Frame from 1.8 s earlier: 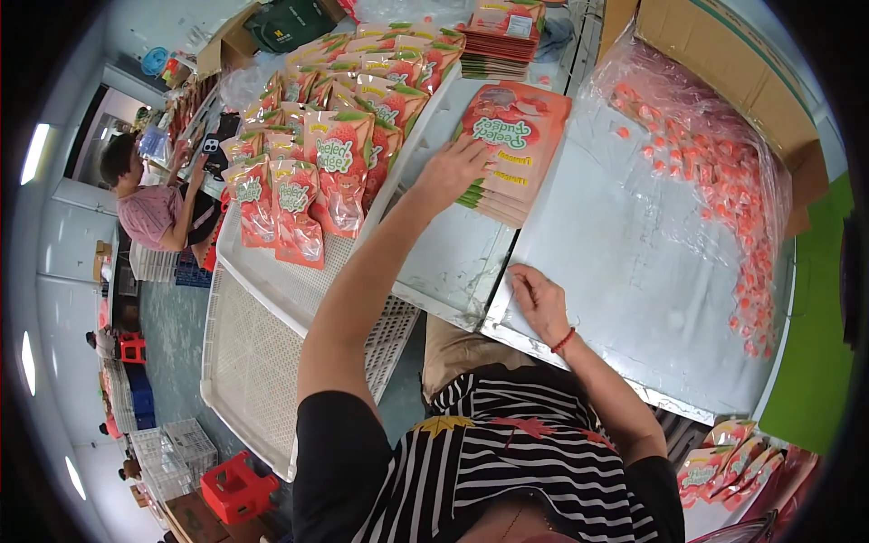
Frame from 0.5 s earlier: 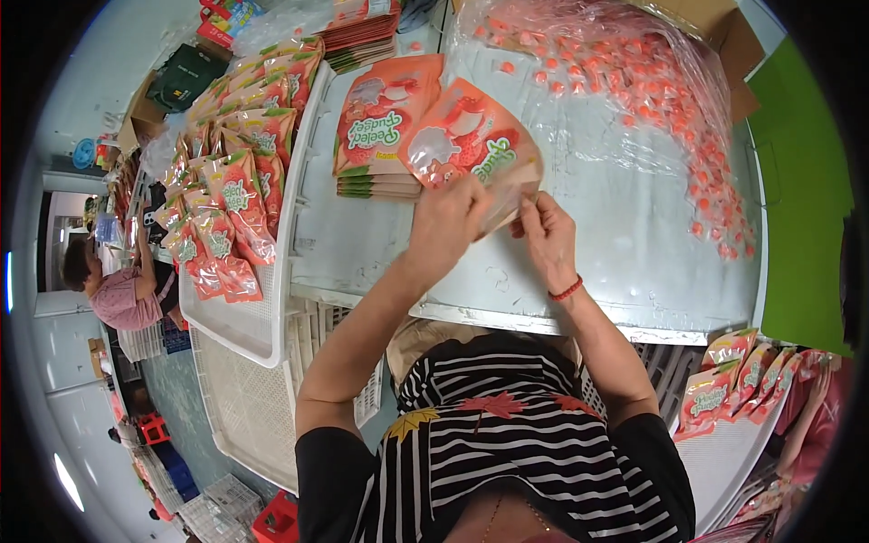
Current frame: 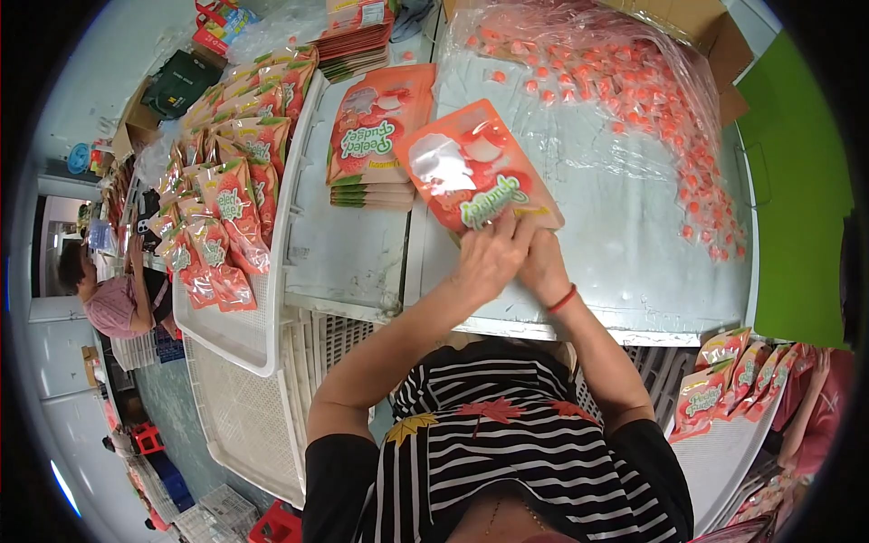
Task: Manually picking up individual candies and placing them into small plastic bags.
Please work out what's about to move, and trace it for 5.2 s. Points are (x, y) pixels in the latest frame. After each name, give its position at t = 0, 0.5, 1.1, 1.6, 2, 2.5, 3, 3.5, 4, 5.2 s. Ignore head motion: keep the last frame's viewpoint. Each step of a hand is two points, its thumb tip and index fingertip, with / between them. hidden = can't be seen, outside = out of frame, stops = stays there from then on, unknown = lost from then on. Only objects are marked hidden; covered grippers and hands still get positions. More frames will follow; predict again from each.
pink Peeled Fudge pouch: (475, 174) (517, 193) (464, 240) (390, 243) (386, 251) (386, 259) (373, 272) (370, 273) (362, 266) (346, 267)
bunch of wrapped red candies: hidden hidden hidden hidden (593, 137) (547, 218) (537, 221) (537, 221) (482, 227) (464, 237)
left hand: (512, 230)/(519, 212) (551, 266)/(570, 230) (515, 274)/(532, 222) (437, 249)/(408, 195) (429, 257)/(393, 206) (428, 263)/(385, 217) (407, 269)/(362, 228) (403, 269)/(356, 228) (393, 262)/(344, 225) (375, 264)/(325, 232)
right hand: (509, 233)/(517, 239) (559, 195)/(526, 188) (506, 246)/(489, 235) (621, 90)/(646, 77) (568, 133)/(589, 112) (540, 199)/(541, 169) (610, 174)/(603, 166) (602, 179)/(592, 159) (451, 253)/(453, 221) (603, 154)/(602, 142)

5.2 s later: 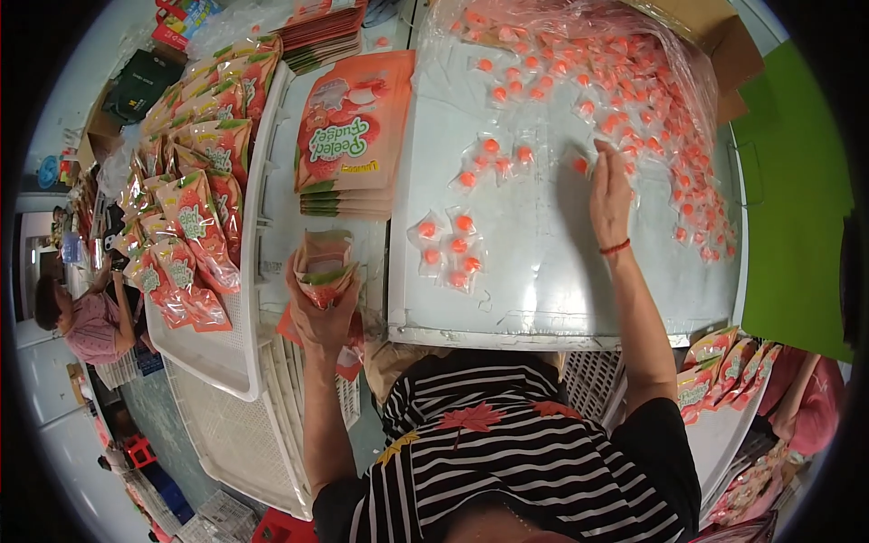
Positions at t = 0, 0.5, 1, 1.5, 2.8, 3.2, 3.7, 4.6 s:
pink Peeled Fudge pouch: (323, 289) (326, 292) (325, 287) (330, 284) (371, 267) (404, 247) (402, 248) (334, 269)
bunch of wrapped red candies: (493, 160) (480, 162) (449, 191) stops
bunch of wrapped red candies: hidden hidden hidden (601, 196) (536, 235) (543, 228) (468, 209) hidden
left hand: (354, 280)/(297, 250) (356, 283)/(296, 255) (355, 279)/(287, 256) (361, 274)/(292, 248) (421, 277)/(367, 228) (463, 267)/(407, 193) (467, 257)/(425, 190) (377, 261)/(284, 236)
right hand: (600, 154)/(598, 141) (479, 163)/(488, 126) (508, 164)/(508, 143) (641, 180)/(630, 166) (515, 249)/(528, 214) (528, 216)/(531, 210) (467, 186)/(462, 192) (415, 290)/(417, 233)

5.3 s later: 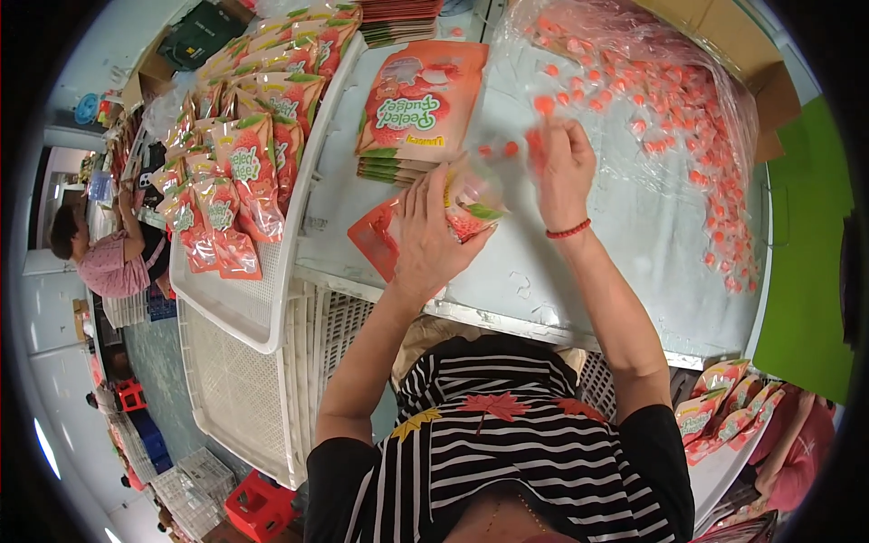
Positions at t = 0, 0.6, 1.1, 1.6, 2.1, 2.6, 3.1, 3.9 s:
pink Peeled Fudge pouch: (428, 220) (432, 228) (460, 195) (363, 216) (433, 190) (438, 177) (490, 200) (494, 212)
bunch of wrapped red candies: (502, 152) (502, 152) (502, 152) (510, 160) (522, 149) hidden hidden hidden
left hand: (486, 227)/(443, 164) (499, 216)/(456, 161) (516, 235)/(437, 150) (395, 230)/(317, 208) (484, 222)/(381, 156) (498, 212)/(406, 146) (487, 174)/(457, 130) (498, 122)/(503, 113)
right hand: (544, 127)/(533, 135) (485, 193)/(484, 194) (487, 243)/(483, 211) (499, 185)/(516, 141) (502, 133)/(509, 137) (443, 160)/(458, 134) (493, 156)/(499, 138) (522, 211)/(519, 197)

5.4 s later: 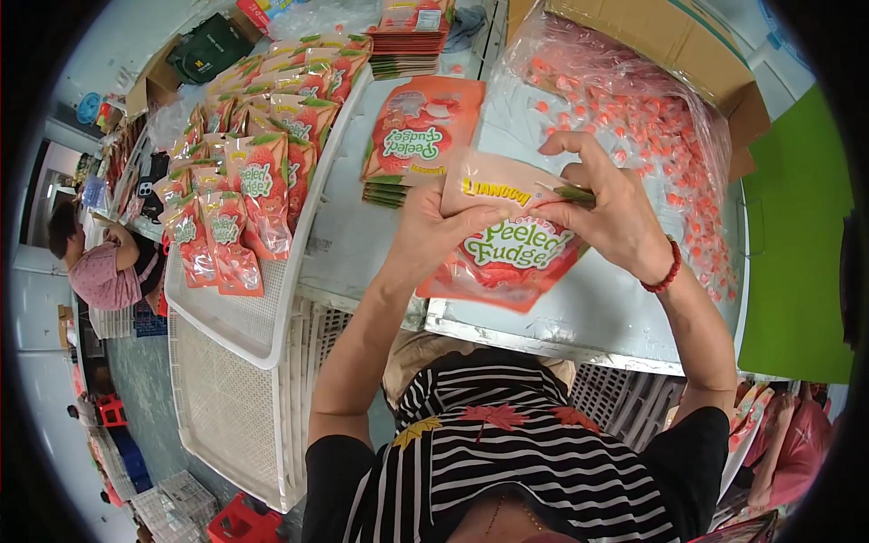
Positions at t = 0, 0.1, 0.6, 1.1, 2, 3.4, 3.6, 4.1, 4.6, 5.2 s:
pink Peeled Fudge pouch: (509, 233) (511, 230) (498, 253) (432, 260) (235, 240) (252, 237) stops
pink Peeled Fudge pouch: (424, 130) (424, 130) (424, 130) (424, 130) (424, 130) (424, 130) (427, 129) (458, 139) (487, 170) (525, 210)
left hand: (484, 197)/(491, 193) (489, 205)/(497, 194) (492, 215)/(497, 206) (411, 227)/(406, 213) (282, 266)/(208, 258) (390, 185)/(402, 164) (394, 183)/(403, 169) (457, 195)/(440, 191) (503, 218)/(506, 211) (558, 268)/(568, 260)
right hand: (542, 208)/(556, 180) (540, 213)/(552, 187) (515, 229)/(538, 219) (474, 242)/(495, 229) (229, 221)/(235, 203) (456, 285)/(449, 272) (456, 285)/(450, 273) (484, 239)/(482, 216) (524, 234)/(521, 226) (572, 236)/(548, 223)

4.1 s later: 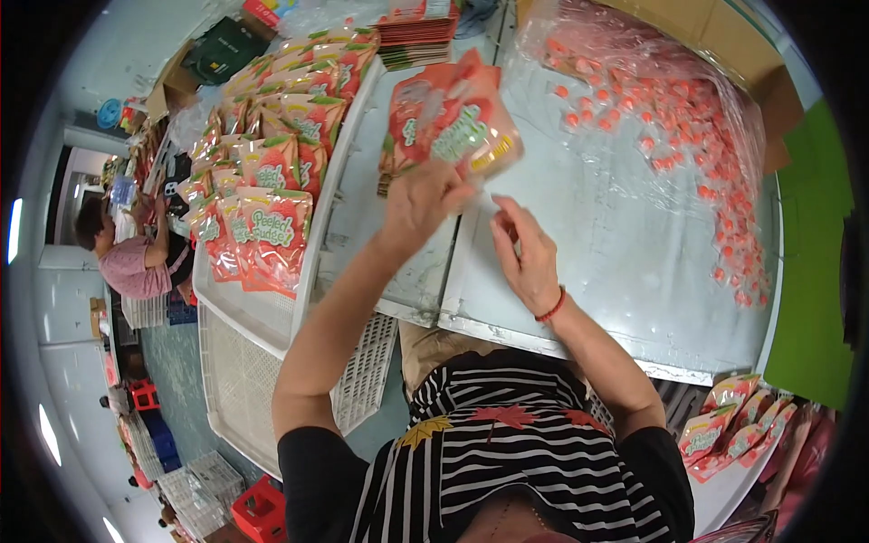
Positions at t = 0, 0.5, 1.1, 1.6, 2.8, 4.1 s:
pink Peeled Fudge pouch: (468, 130) (501, 162) (542, 204) (528, 249) (486, 243) (459, 179)
left hand: (468, 190)/(449, 186) (516, 214)/(520, 206) (575, 267)/(585, 259) (565, 322)/(592, 236) (517, 263)/(472, 195) (488, 227)/(439, 157)
right hand: (497, 236)/(494, 212) (540, 230)/(537, 221) (591, 233)/(566, 219) (579, 235)/(540, 231) (612, 77)/(626, 62) (602, 72)/(604, 63)

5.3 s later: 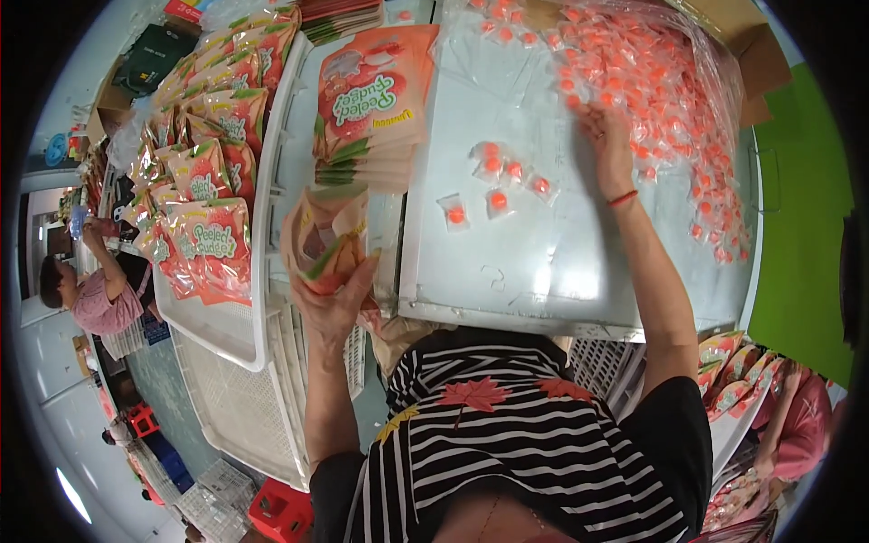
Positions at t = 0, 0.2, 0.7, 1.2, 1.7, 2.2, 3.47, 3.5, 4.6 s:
bunch of wrapped red candies: (498, 185) (498, 185) (465, 202) (482, 215) stops
bunch of wrapped red candies: hidden hidden hidden (572, 98) (560, 122) (536, 137) (477, 177) stops
left hand: (362, 258)/(321, 227) (360, 268)/(298, 230) (366, 260)/(299, 221) (368, 250)/(324, 218) (371, 254)/(312, 212) (364, 255)/(314, 222) (358, 251)/(318, 222) (356, 251)/(317, 222) (357, 257)/(310, 228)
right hand: (607, 112)/(585, 101) (605, 121)/(582, 111) (445, 224)/(449, 179) (562, 103)/(577, 84) (596, 101)/(591, 89) (575, 92)/(556, 83) (481, 169)/(474, 142) (507, 156)/(502, 131) (668, 143)/(648, 129)

